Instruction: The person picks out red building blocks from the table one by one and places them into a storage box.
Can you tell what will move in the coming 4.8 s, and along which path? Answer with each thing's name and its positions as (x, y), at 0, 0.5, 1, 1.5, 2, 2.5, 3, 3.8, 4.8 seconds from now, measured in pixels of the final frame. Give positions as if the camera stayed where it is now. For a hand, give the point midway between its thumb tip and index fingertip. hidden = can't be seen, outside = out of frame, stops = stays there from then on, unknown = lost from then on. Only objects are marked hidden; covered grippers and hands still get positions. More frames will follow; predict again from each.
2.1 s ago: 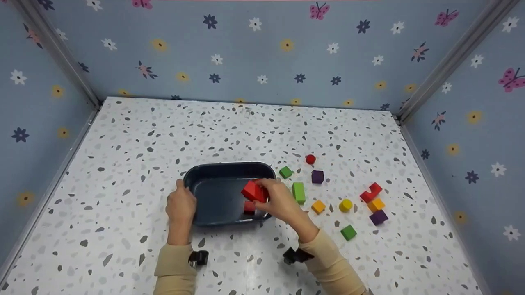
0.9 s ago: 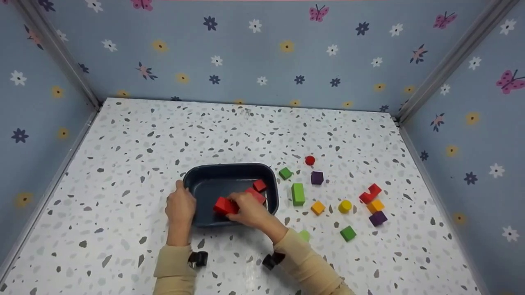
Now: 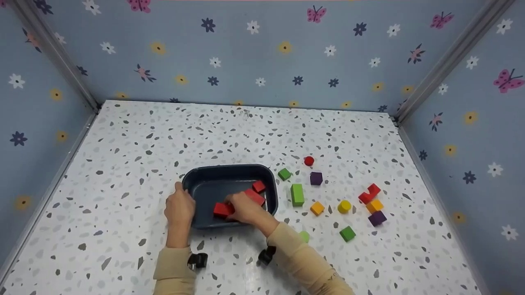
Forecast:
right hand: (220, 208) (220, 209) (220, 203) (229, 190) (254, 167) (283, 152) (297, 149) (302, 154) (302, 161)

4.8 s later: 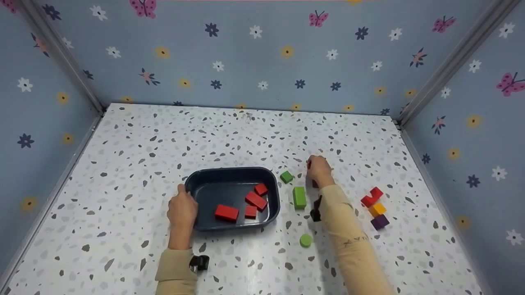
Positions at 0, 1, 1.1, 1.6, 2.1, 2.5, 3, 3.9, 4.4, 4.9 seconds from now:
red cylinder block: (309, 164) (312, 164) (312, 164) (304, 165) (291, 168) (276, 172) (258, 180) (236, 193) (234, 199) (233, 201)
right hand: (304, 164) (303, 161) (303, 161) (294, 161) (282, 163) (267, 168) (249, 177) (228, 191) (227, 197) (227, 197)

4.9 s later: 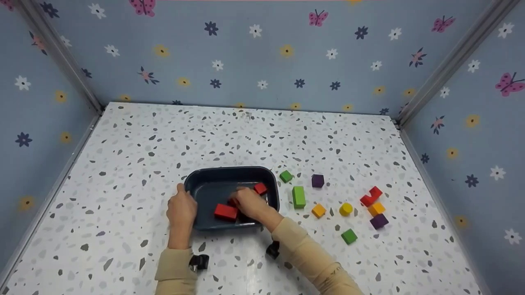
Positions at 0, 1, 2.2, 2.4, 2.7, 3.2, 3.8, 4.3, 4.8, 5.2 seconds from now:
right hand: (226, 196) (230, 193) (273, 177) (286, 177) (303, 178) (330, 178) (363, 180) (376, 185) (371, 194) (370, 193)

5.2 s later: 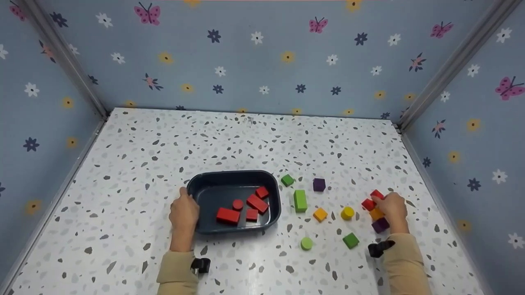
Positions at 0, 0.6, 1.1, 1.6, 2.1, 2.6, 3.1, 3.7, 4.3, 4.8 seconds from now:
red arch block: (372, 200) (367, 197) (360, 190) (345, 183) (323, 180) (299, 176) (277, 175) (255, 177) (239, 180) (233, 186)
right hand: (372, 197) (366, 193) (359, 184) (343, 176) (319, 172) (295, 169) (273, 168) (251, 169) (235, 174) (230, 179)

